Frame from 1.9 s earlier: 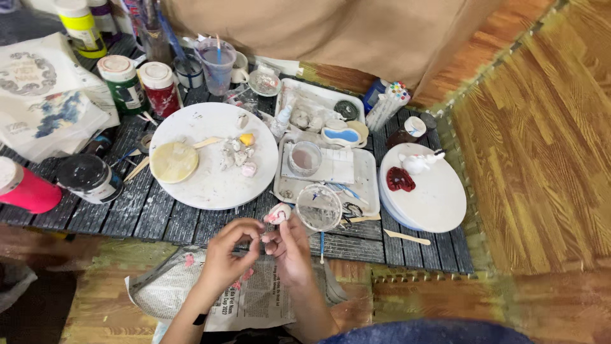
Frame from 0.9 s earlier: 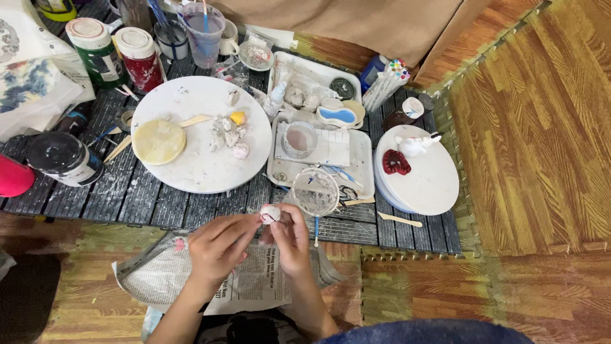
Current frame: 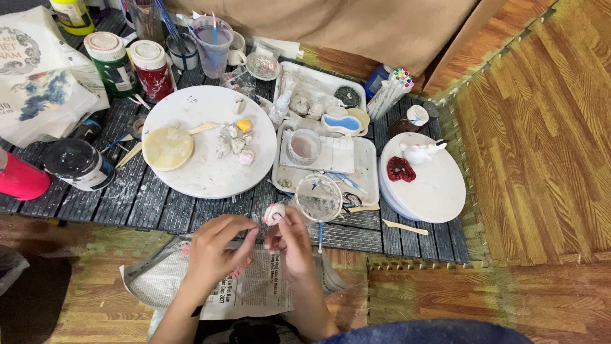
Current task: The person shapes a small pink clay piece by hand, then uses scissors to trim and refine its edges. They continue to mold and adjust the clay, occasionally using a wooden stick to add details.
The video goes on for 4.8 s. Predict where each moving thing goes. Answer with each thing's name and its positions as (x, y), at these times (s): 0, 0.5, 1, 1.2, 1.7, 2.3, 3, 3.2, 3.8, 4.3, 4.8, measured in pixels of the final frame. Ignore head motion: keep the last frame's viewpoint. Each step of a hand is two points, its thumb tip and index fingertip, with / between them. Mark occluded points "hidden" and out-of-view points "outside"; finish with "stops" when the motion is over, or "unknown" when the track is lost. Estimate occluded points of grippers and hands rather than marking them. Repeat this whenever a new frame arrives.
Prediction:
small white and pink clay piece: (274, 214) (266, 219) (264, 219) (265, 219) (268, 214) (274, 215) (269, 222) (266, 225) (269, 221) stops
left hand: (254, 230)/(251, 225) (254, 227)/(252, 219) (251, 230)/(249, 224) (250, 229)/(250, 224) (255, 238)/(252, 235) (248, 243)/(251, 236) (255, 230)/(254, 221) (254, 226)/(251, 220) (254, 240)/(249, 237) (259, 230)/(255, 225) (246, 237)/(241, 233)
right hand: (283, 219)/(274, 211) (271, 227)/(273, 214) (275, 224)/(264, 215) (275, 222)/(262, 215) (279, 217)/(264, 213) (286, 217)/(268, 211) (277, 223)/(267, 213) (276, 225)/(265, 215) (279, 221)/(267, 211) (280, 223)/(273, 209) (281, 223)/(272, 213)

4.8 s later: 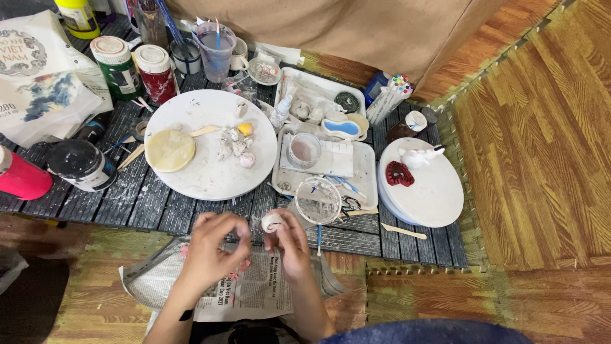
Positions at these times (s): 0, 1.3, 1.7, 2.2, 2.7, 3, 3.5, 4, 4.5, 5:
left hand: (247, 239)/(242, 235) (267, 234)/(263, 225) (267, 236)/(264, 224) (260, 242)/(253, 230) (257, 238)/(252, 229) (261, 238)/(257, 229) (262, 242)/(255, 231) (259, 236)/(257, 226) (261, 237)/(255, 225) (254, 233)/(251, 225)
right hand: (281, 226)/(273, 216) (276, 234)/(282, 224) (274, 234)/(280, 225) (267, 238)/(276, 224) (271, 236)/(274, 219) (274, 235)/(278, 219) (267, 237)/(277, 222) (273, 234)/(279, 219) (267, 234)/(276, 220) (273, 231)/(273, 216)

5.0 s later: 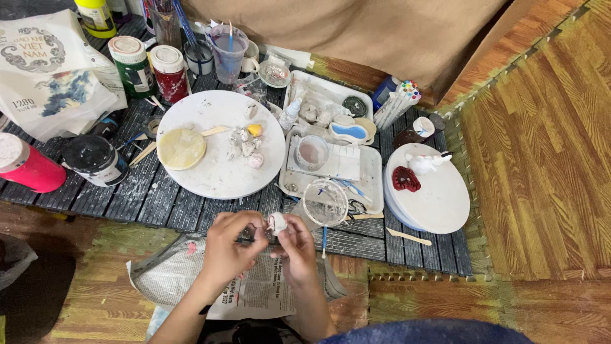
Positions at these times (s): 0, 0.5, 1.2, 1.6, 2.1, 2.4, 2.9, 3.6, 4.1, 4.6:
small white and pink clay piece: (277, 223) (280, 223) (279, 223) (279, 223) (279, 227) (284, 225) (283, 224) (284, 232) (292, 230) (310, 203)
left hand: (262, 231)/(260, 224) (268, 232)/(267, 223) (265, 239)/(263, 232) (268, 236)/(267, 226) (260, 230)/(259, 227) (271, 236)/(267, 229) (271, 238)/(269, 231) (280, 242)/(280, 225) (285, 243)/(287, 216) (304, 210)/(311, 192)
right hand: (281, 231)/(281, 216) (282, 231)/(282, 217) (287, 230)/(279, 214) (282, 232)/(280, 217) (290, 232)/(282, 215) (297, 228)/(285, 214) (292, 230)/(286, 216) (295, 239)/(300, 231) (298, 248)/(307, 239) (349, 216)/(354, 203)

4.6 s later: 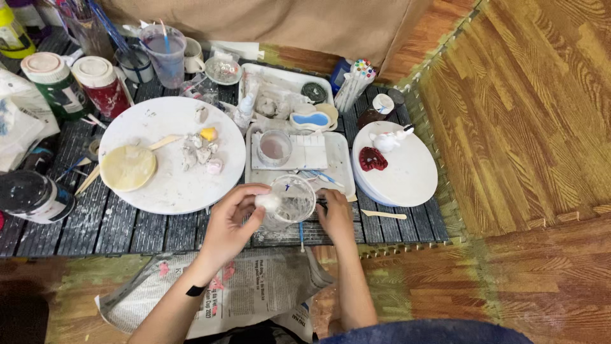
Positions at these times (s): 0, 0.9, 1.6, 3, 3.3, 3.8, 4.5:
small white and pink clay piece: (268, 202) (284, 190) (288, 201) (288, 199) (285, 198) (286, 198) (282, 194)
metal scissors: (323, 203) (341, 225) (298, 231) (295, 222) (293, 220) (291, 223) (290, 229)
left hand: (263, 210)/(267, 190) (286, 201)/(282, 181) (293, 213)/(288, 192) (291, 210)/(291, 191) (289, 209)/(287, 188) (287, 208)/(285, 191) (283, 206)/(285, 187)
right hand: (318, 206)/(320, 191) (357, 249)/(347, 254) (283, 238)/(280, 243) (307, 216)/(273, 235) (310, 222)/(278, 236) (295, 224)/(280, 241) (277, 239)/(278, 245)

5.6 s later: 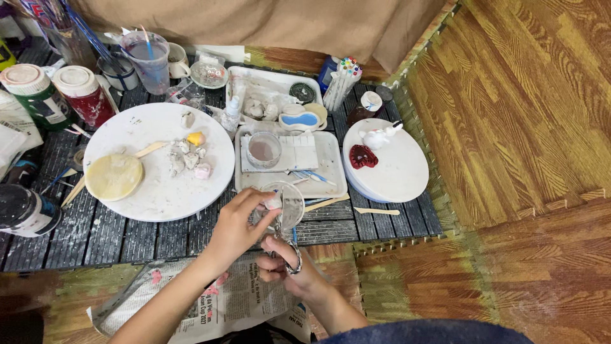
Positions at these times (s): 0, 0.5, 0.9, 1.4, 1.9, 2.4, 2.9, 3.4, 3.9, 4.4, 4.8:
right hand: (271, 237)/(272, 251) (288, 225)/(272, 247) (280, 229)/(265, 245) (269, 229)/(269, 247) (285, 228)/(260, 245) (271, 230)/(267, 248) (266, 235)/(259, 243) (272, 232)/(268, 250) (269, 233)/(263, 243) (272, 235)/(273, 247) (269, 235)/(258, 242)

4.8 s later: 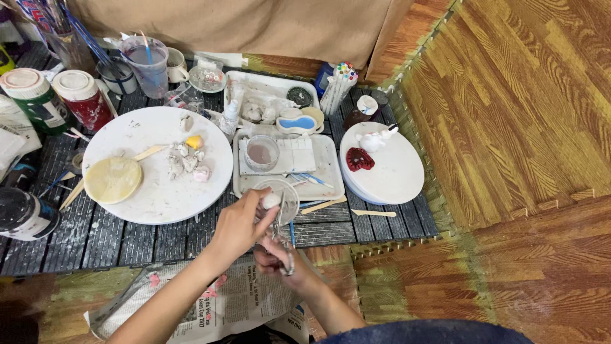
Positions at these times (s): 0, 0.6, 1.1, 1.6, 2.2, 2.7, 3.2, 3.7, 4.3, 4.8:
left hand: (275, 210)/(265, 192) (271, 211)/(261, 193) (272, 204)/(263, 188) (264, 205)/(265, 191) (265, 208)/(271, 192) (267, 209)/(272, 192) (270, 207)/(268, 190) (271, 211)/(270, 196) (263, 208)/(266, 190) (273, 213)/(266, 194)
right hand: (267, 236)/(256, 243) (266, 230)/(251, 246) (276, 230)/(276, 247) (282, 239)/(266, 251) (276, 235)/(258, 248) (264, 240)/(255, 250) (262, 241)/(263, 252) (280, 223)/(265, 248) (288, 230)/(264, 250) (268, 240)/(249, 235)

